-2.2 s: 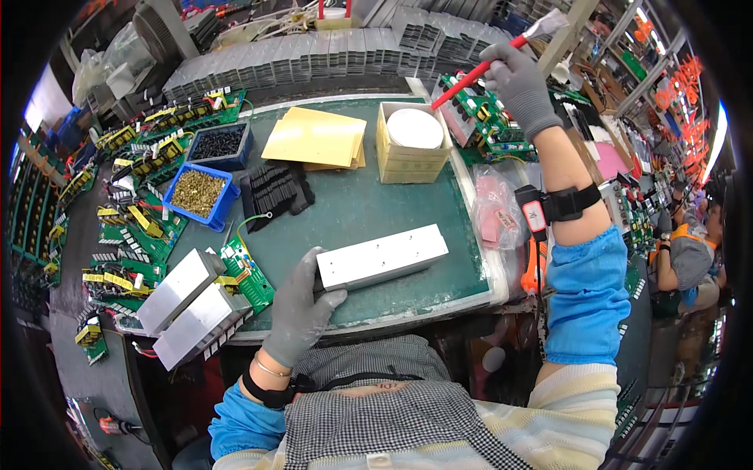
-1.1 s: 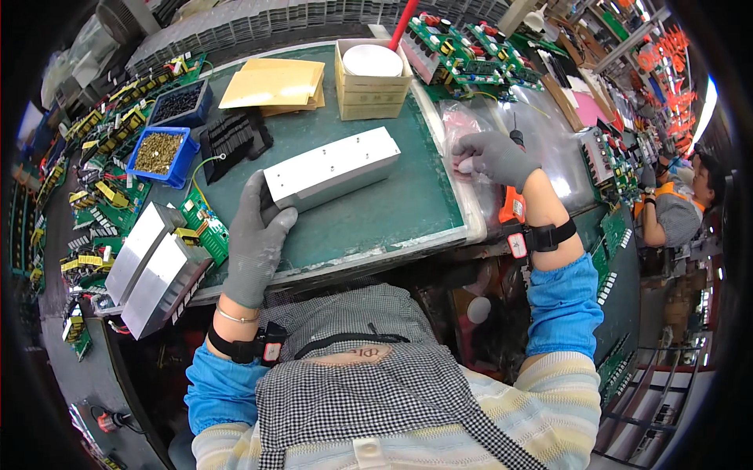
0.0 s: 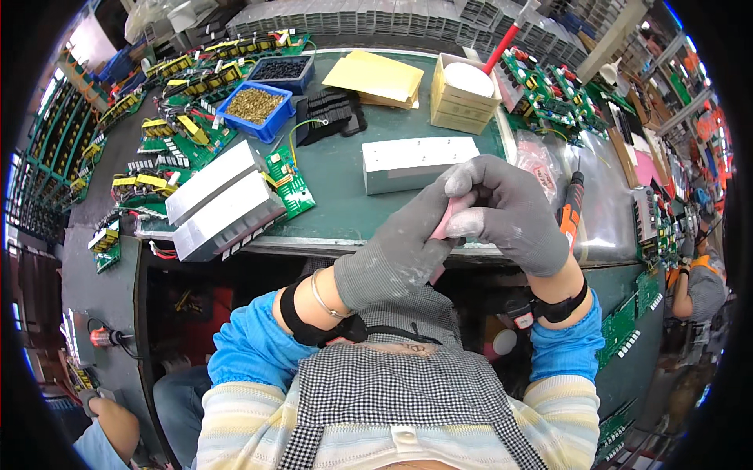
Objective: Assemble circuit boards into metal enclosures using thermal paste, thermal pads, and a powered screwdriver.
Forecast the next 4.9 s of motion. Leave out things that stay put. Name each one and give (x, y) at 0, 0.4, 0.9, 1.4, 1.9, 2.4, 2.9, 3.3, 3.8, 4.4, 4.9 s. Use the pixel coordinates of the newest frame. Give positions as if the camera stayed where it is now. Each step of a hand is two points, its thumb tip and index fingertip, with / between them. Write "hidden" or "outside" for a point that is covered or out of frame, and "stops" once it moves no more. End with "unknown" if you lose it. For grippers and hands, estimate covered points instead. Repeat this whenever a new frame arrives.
pink thermal pad strip: (454, 213) (450, 215) (455, 213) (435, 213) (439, 181) (434, 168) (428, 168) stops
pink thermal pad strip: hidden hidden (405, 256) (355, 207) (394, 205) (394, 188) (365, 169) stops
left hand: (453, 241)/(466, 179) (457, 245)/(465, 192) (431, 219)/(452, 230) (389, 221)/(387, 230) (404, 198)/(389, 193) (392, 188)/(385, 177) (394, 176)/(359, 161) (392, 173)/(353, 158) (391, 172)/(347, 149) stops
right hand: (452, 222)/(451, 192) (452, 220)/(451, 196) (470, 213)/(462, 188) (491, 221)/(487, 205) (467, 181)/(489, 157) (466, 169)/(486, 146) (459, 169)/(478, 141) (459, 167)/(477, 139) (459, 168)/(475, 139) (457, 167)/(470, 143) (448, 173)/(480, 127)

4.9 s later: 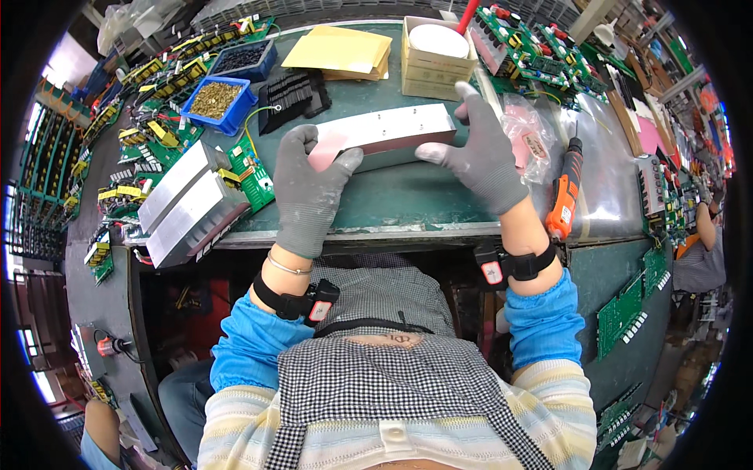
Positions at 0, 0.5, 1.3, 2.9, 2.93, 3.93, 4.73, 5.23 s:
pink thermal pad strip: (394, 145) (396, 143) hidden (394, 150) (394, 150) (394, 150) (394, 150) (378, 151)
pink thermal pad strip: (326, 150) (326, 150) (381, 170) (389, 110) (389, 110) (386, 114) (387, 113) hidden
left hand: (357, 151)/(312, 131) (355, 151)/(314, 130) (399, 200)/(366, 124) (350, 138)/(346, 116) (352, 140)/(346, 117) (357, 145)/(349, 127) (359, 142)/(351, 130) (332, 178)/(295, 113)
right hand: (421, 147)/(457, 92) (436, 137)/(470, 86) (406, 163)/(389, 104) (452, 115)/(432, 82) (450, 116)/(431, 82) (448, 119)/(435, 88) (449, 115)/(443, 87) (394, 154)/(376, 90)

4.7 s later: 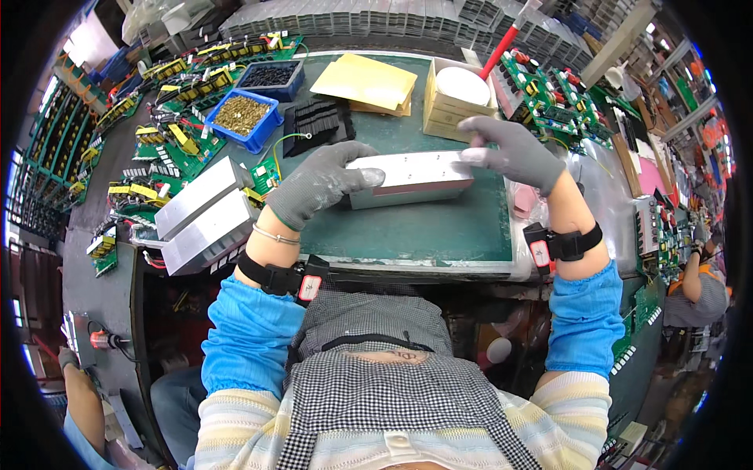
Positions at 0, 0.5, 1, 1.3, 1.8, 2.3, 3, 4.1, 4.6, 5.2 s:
red-handled paste brush: (506, 40) (506, 40) (506, 40) (506, 40) (506, 40) (506, 40) (506, 40) (590, 95) (508, 86) (523, 109)
single aluminium heatsink block: (409, 177) (409, 178) (397, 177) (397, 184) (582, 157) (642, 219) (616, 218) stops
circuit board with twin heatsinks: (212, 216) (212, 216) (212, 216) (212, 216) (216, 220) (220, 216) (323, 222) (393, 198) (395, 200) (381, 154)
pink thermal pad strip: (412, 188) (399, 188) hidden hidden hidden hidden (626, 231) hidden hidden hidden
left hand: (382, 178)/(373, 164) (357, 211)/(324, 143) (198, 267)/(172, 203) (154, 253)/(133, 220) (197, 276)/(170, 227) (204, 277)/(193, 239) (292, 284)/(270, 218) (322, 257)/(295, 176) (346, 259)/(326, 175) (324, 175)/(328, 197)
right hand: (466, 158)/(462, 130) (414, 192)/(404, 131) (385, 191)/(368, 157) (400, 184)/(396, 164) (597, 182)/(604, 156) (601, 209)/(606, 204) (506, 180)/(513, 130) (567, 74)/(572, 40) (476, 95)/(476, 91) (499, 113)/(501, 89)

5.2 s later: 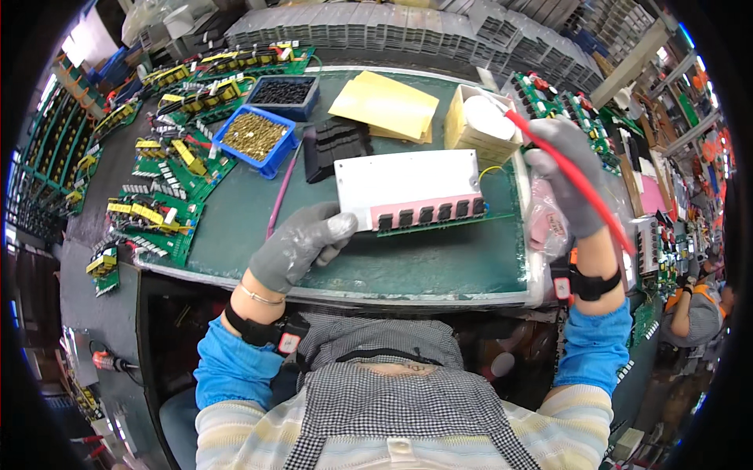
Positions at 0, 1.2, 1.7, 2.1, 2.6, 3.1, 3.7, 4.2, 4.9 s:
red-handled paste brush: (562, 164) (577, 159) (566, 177) (558, 171) (597, 187) (588, 218) (574, 243) (633, 195) (506, 124)
circuit board with twin heatsinks: (409, 190) (413, 195) (414, 196) (411, 199) (413, 204) (413, 207) (412, 212) (416, 235) (425, 242)
left hand: (354, 215)/(353, 233) (360, 219)/(364, 222) (360, 220)/(362, 224) (359, 223)/(360, 224) (366, 237)/(361, 219) (364, 234)/(361, 223) (365, 252)/(360, 220) (377, 303)/(364, 211) (373, 296)/(355, 204)
right hand: (530, 156)/(534, 131) (508, 157)/(516, 152) (500, 171)/(503, 152) (462, 176)/(476, 165) (542, 177)/(546, 169) (524, 197)/(527, 191) (509, 219)/(520, 215) (607, 180)/(608, 165) (492, 122)/(495, 120)

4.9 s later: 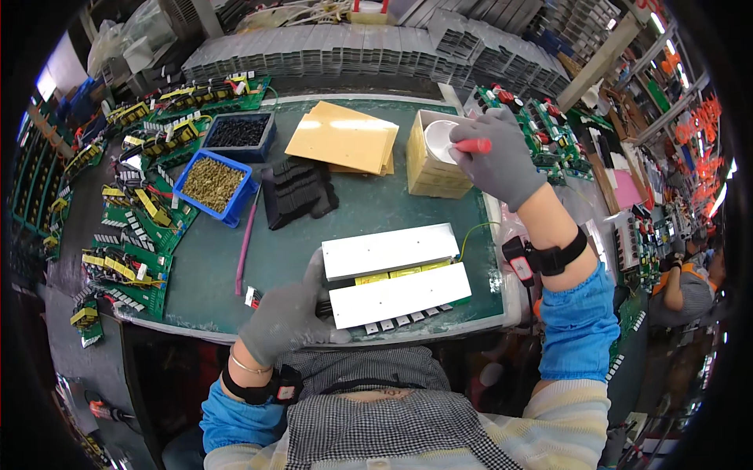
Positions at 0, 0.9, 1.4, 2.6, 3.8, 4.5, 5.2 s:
red-handled paste brush: (471, 146) (507, 201) (480, 198) (471, 203) (574, 183) (555, 193) (560, 93)
circuit board with twin heatsinks: (395, 277) (423, 305) (422, 305) (421, 305) (410, 299) (412, 303) (397, 261)
left hand: (349, 337)/(321, 245) (345, 322)/(340, 270) (343, 323)/(341, 272) (345, 320)/(335, 271) (337, 319)/(327, 260) (342, 320)/(331, 269) (343, 317)/(333, 229)
right hand: (455, 146)/(459, 144) (486, 207)/(472, 210) (432, 231)/(444, 234) (445, 224)/(440, 226) (584, 167)/(563, 159) (535, 206)/(530, 208) (565, 98)/(556, 82)

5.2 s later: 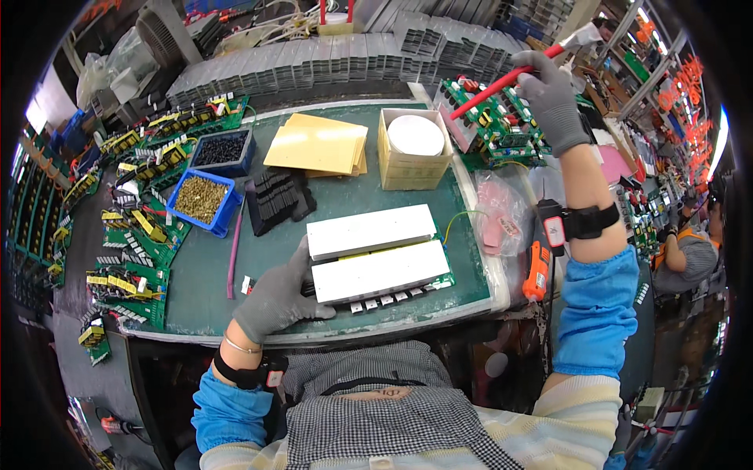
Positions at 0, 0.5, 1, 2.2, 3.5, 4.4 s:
red-handled paste brush: (521, 73) (439, 92) stops
pink thermal pad strip: hidden hidden (492, 233) (399, 308) (385, 274) (379, 284)
left hand: (330, 314)/(313, 231) (335, 317)/(314, 233) (323, 314)/(298, 238) (354, 325)/(353, 310) (354, 284)/(305, 257) (355, 287)/(306, 243)
right hand: (524, 77)/(513, 62) (487, 146)/(483, 134) (492, 238)/(483, 223) (445, 310)/(455, 292) (424, 263)/(460, 227) (384, 277)/(433, 227)

